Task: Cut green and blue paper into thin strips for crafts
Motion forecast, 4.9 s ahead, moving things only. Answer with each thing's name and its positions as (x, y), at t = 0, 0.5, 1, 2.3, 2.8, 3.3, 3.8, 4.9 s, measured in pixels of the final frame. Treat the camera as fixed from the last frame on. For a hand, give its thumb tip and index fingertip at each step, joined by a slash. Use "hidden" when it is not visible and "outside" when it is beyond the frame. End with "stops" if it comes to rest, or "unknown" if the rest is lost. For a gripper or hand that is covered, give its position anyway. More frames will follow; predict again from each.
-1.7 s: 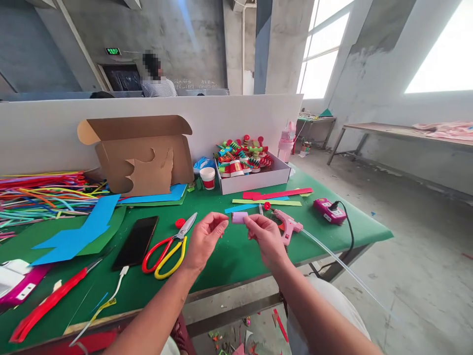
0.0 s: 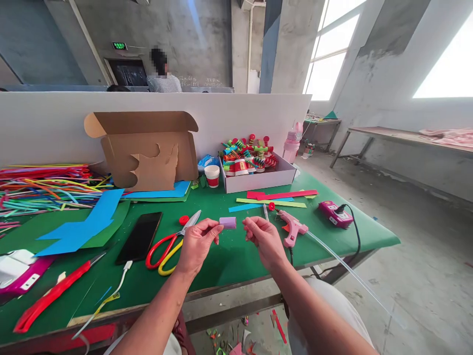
small purple paper tube: (228, 223) (229, 224) (239, 229) (236, 243) hidden hidden hidden (234, 225)
left hand: (227, 225)/(222, 230) (225, 222)/(222, 228) (231, 235)/(234, 210) (235, 241)/(239, 235) (201, 215)/(204, 213) (197, 218)/(203, 217) (204, 221)/(209, 221) (223, 224)/(221, 221)
right hand: (245, 218)/(244, 226) (238, 225)/(236, 210) (232, 235)/(233, 232) (225, 249)/(229, 239) (234, 227)/(231, 228) (233, 219)/(232, 219) (231, 222)/(231, 225) (271, 196)/(268, 208)

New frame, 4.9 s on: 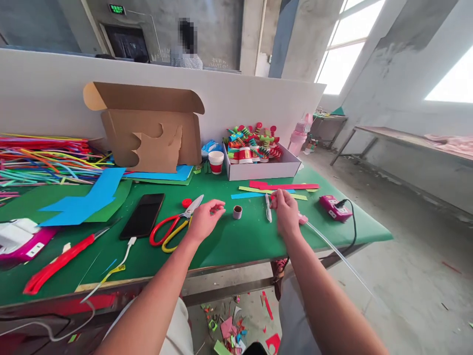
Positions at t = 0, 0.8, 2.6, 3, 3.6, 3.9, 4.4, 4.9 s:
small purple paper tube: (237, 212) (234, 205) (226, 178) stops
long light green paper strip: (272, 192) (272, 192) (272, 192) (272, 192) (272, 192) (280, 195) (266, 201) (257, 222)
left hand: (227, 210)/(225, 208) (235, 201)/(235, 201) (241, 210)/(260, 201) unknown
right hand: (277, 186)/(273, 198) (258, 195)/(256, 202) (239, 203)/(235, 184) (217, 236)/(212, 208) (224, 242)/(208, 232) (238, 222)/(224, 220) (253, 205)/(244, 207) (271, 197)/(267, 201)

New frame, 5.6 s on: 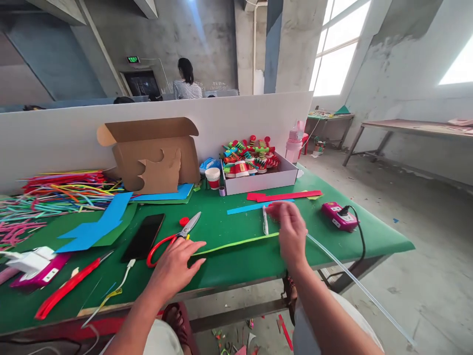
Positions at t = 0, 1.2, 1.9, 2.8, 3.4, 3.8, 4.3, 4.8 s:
long red paper strip: (287, 196) (287, 196) (287, 196) (285, 184) (234, 238) (223, 247) (219, 245) (215, 250)
left hand: (196, 250)/(202, 245) (249, 226)/(259, 231) (254, 213)/(259, 216) (250, 199)/(248, 207) (224, 238)/(223, 250) (224, 242)/(223, 256) (225, 241)/(220, 248) (223, 242)/(217, 248)
right hand: (280, 205)/(272, 208) (308, 229)/(302, 227) (287, 247)/(289, 245) (285, 217)/(282, 223) (235, 231)/(235, 238) (222, 238)/(227, 246) (229, 228)/(223, 241) (222, 232)/(216, 236)

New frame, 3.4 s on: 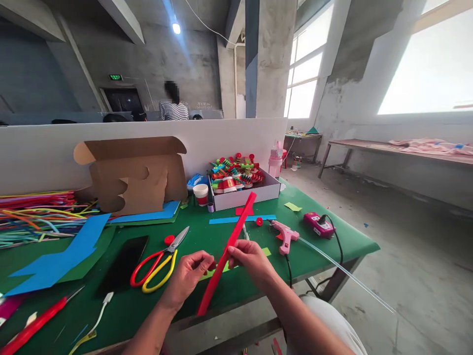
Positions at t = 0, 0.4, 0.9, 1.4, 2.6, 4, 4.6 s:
long red paper strip: (227, 253) (217, 263) (213, 262) (209, 268) (215, 260) (226, 259) (220, 266)
left hand: (217, 255)/(215, 267) (218, 258)/(216, 274) (218, 257)/(213, 265) (216, 259)/(210, 265) (221, 264)/(218, 274) (219, 280)/(211, 296) (213, 282)/(204, 295)
right hand: (228, 246)/(227, 254) (215, 254)/(220, 263) (221, 243)/(215, 258) (215, 249)/(208, 254) (214, 251)/(217, 258) (239, 232)/(234, 238) (225, 255)/(225, 250)

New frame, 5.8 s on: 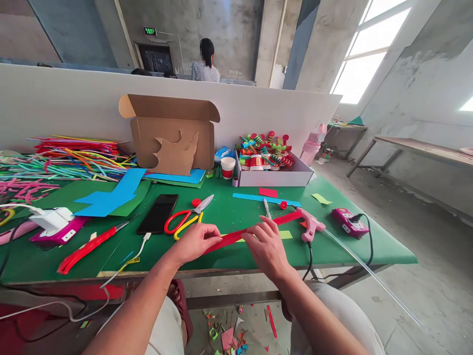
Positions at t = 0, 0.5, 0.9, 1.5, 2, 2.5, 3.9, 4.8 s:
long red paper strip: (248, 233) (248, 235) (246, 233) (216, 205) (247, 230) (229, 241) (257, 188) (257, 188)
blue paper strip: (267, 199) (267, 199) (267, 199) (267, 199) (267, 199) (267, 199) (261, 193) (254, 224)
left hand: (226, 239)/(219, 246) (230, 237)/(223, 247) (227, 235)/(221, 245) (192, 214)/(189, 218) (217, 233)/(211, 238) (216, 243)/(207, 253) (236, 198)/(235, 201) (221, 237)/(212, 242)
right hand: (244, 233)/(238, 239) (237, 240)/(232, 244) (245, 234)/(242, 234) (293, 215)/(289, 223) (265, 222)/(258, 223) (270, 219)/(264, 225) (257, 223)/(245, 229) (269, 213)/(257, 211)

